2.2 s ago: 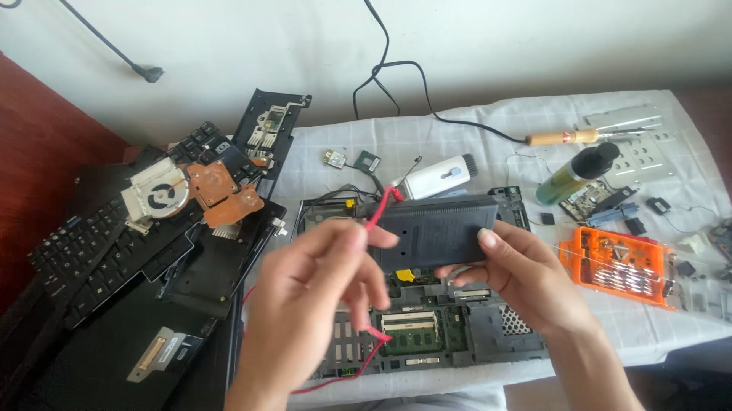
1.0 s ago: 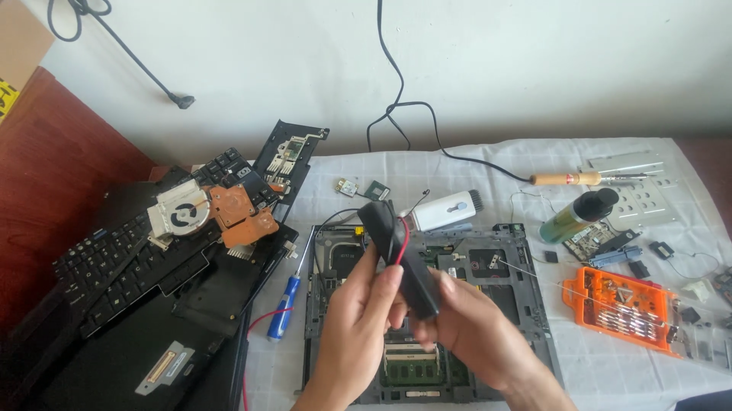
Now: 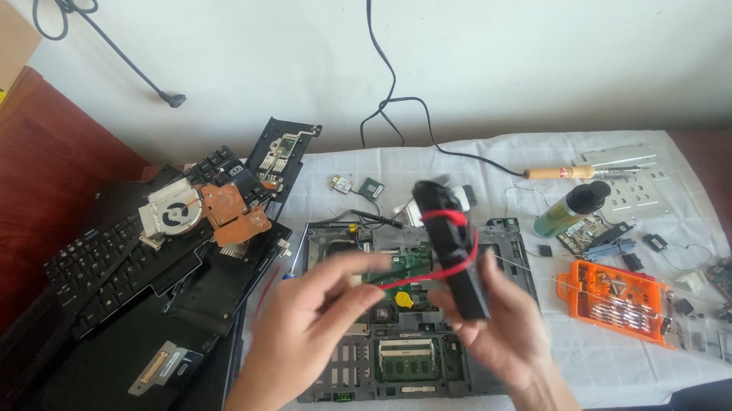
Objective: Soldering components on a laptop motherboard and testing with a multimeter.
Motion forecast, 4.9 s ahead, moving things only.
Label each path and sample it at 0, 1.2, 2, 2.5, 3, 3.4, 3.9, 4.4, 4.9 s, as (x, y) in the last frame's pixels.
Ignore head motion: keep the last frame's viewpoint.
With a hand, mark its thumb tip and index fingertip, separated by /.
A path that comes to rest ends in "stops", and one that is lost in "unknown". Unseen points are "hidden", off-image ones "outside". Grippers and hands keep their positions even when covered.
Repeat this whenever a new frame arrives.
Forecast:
black multimeter with red and black leads: (451, 251) (420, 281) (455, 304) (470, 270) (615, 325) (705, 251) (666, 242) (685, 231) (685, 231)
soldering iron with wooden handle: (586, 172) (586, 172) (586, 172) (586, 172) (586, 172) (586, 172) (577, 177) (458, 101) (417, 200)
left hand: (379, 297)/(389, 267) (420, 308)/(386, 230) (419, 317)/(428, 283) (456, 291)/(449, 262) (579, 330)/(595, 296) (563, 170)/(562, 158) (546, 186)/(537, 184) (399, 101)/(415, 92) (362, 141)/(360, 145)
right hand: (486, 261)/(455, 255) (414, 285)/(392, 302) (440, 284)/(427, 311) (517, 314)/(404, 314) unknown

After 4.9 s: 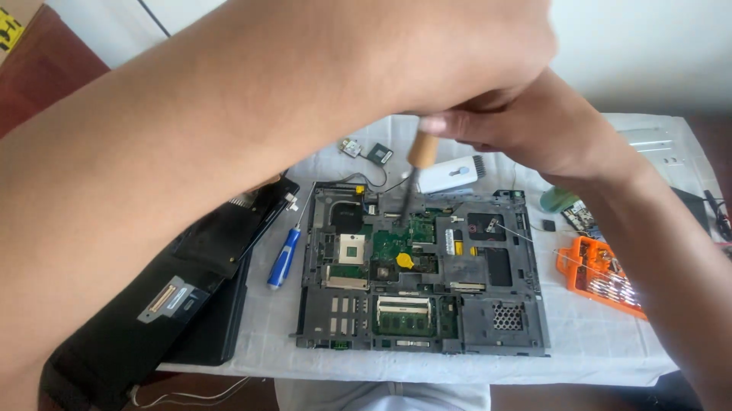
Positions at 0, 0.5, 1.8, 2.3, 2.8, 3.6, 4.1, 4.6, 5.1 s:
soldering iron with wooden handle: (421, 155) (468, 177) (484, 226) (486, 223) (485, 224) (490, 242) stops
left hand: (368, 89)/(366, 94) (324, 117)/(326, 96) (355, 214)/(363, 189) (353, 221)/(360, 188) (350, 224)/(361, 189) (333, 228)/(357, 185) (328, 230)/(358, 185) stops
right hand: (424, 124)/(427, 138) (502, 170)/(490, 159) (506, 206)/(490, 217) (508, 200)/(493, 214) (508, 200)/(493, 215) (519, 220)/(502, 230) (517, 217)/(499, 229) stops

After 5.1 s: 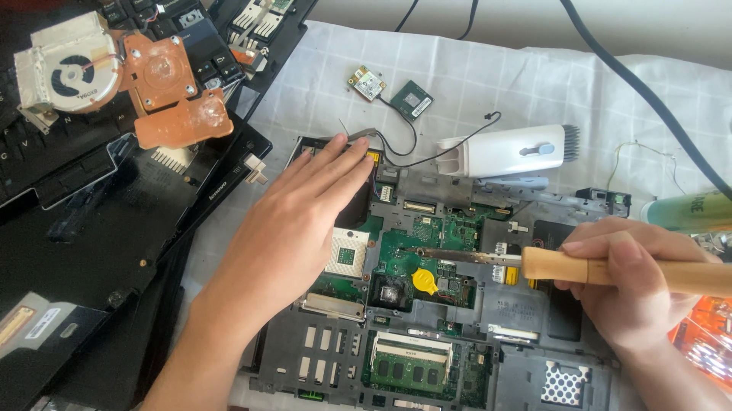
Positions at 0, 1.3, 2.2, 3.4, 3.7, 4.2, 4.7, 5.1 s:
soldering iron with wooden handle: (560, 266) (561, 269) (544, 262) (541, 260) (544, 263) stops
left hand: (319, 213)/(373, 154) (318, 205)/(373, 154) (355, 194)/(367, 158) stops
right hand: (619, 243)/(576, 251) (615, 244)/(579, 252) (590, 235)/(551, 242) (587, 235)/(547, 242) (589, 237)/(554, 243) (590, 235)/(555, 247) stops

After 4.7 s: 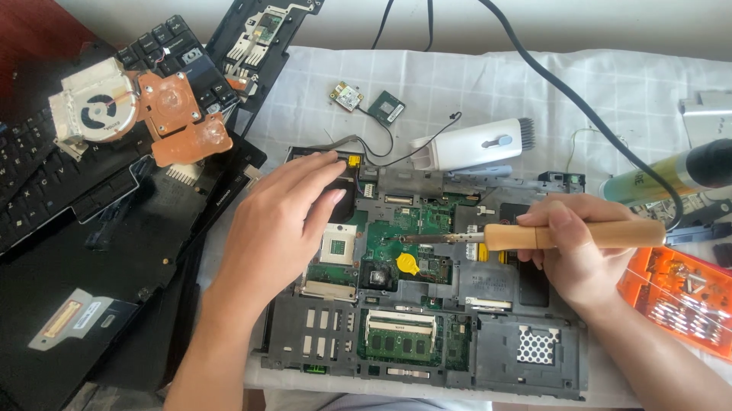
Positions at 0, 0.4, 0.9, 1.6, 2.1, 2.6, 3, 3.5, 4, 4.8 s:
soldering iron with wooden handle: (518, 237) (519, 237) (518, 262) (520, 253) (520, 252) (518, 239) (524, 229) (520, 231) stops
right hand: (552, 207)/(524, 223) (551, 205)/(523, 224) (557, 236)/(532, 246) (559, 222)/(532, 232) (562, 222)/(532, 233) (553, 208)/(525, 226) (560, 199)/(531, 218) (555, 201)/(528, 222) stops

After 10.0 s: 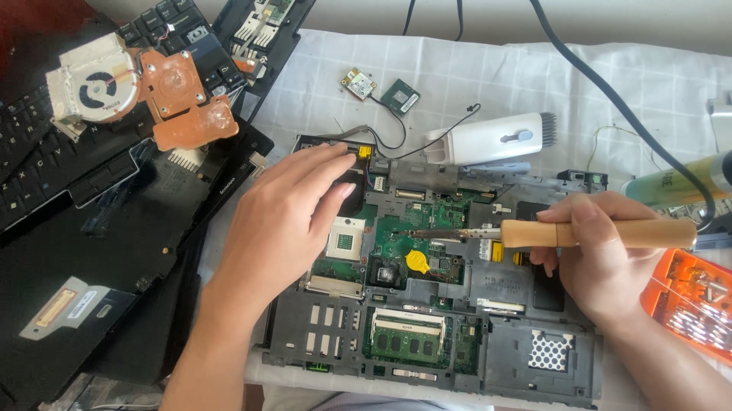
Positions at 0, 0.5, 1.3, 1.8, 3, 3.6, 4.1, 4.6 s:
soldering iron with wooden handle: (536, 233) (536, 234) (534, 264) (531, 272) (534, 255) (539, 232) (534, 213) (521, 179)
left hand: (347, 185)/(354, 158) (348, 185)/(352, 158) (346, 185)/(352, 158) (346, 186)/(351, 158) (346, 185)/(352, 158) (347, 185)/(353, 158) (347, 185)/(353, 159) (337, 174)/(345, 145)
right hand: (578, 205)/(551, 224) (577, 207)/(550, 224) (579, 238)/(553, 247) (575, 252)/(546, 259) (579, 226)/(551, 236) (578, 203)/(551, 222) (566, 180)/(535, 204) (539, 136)/(523, 177)

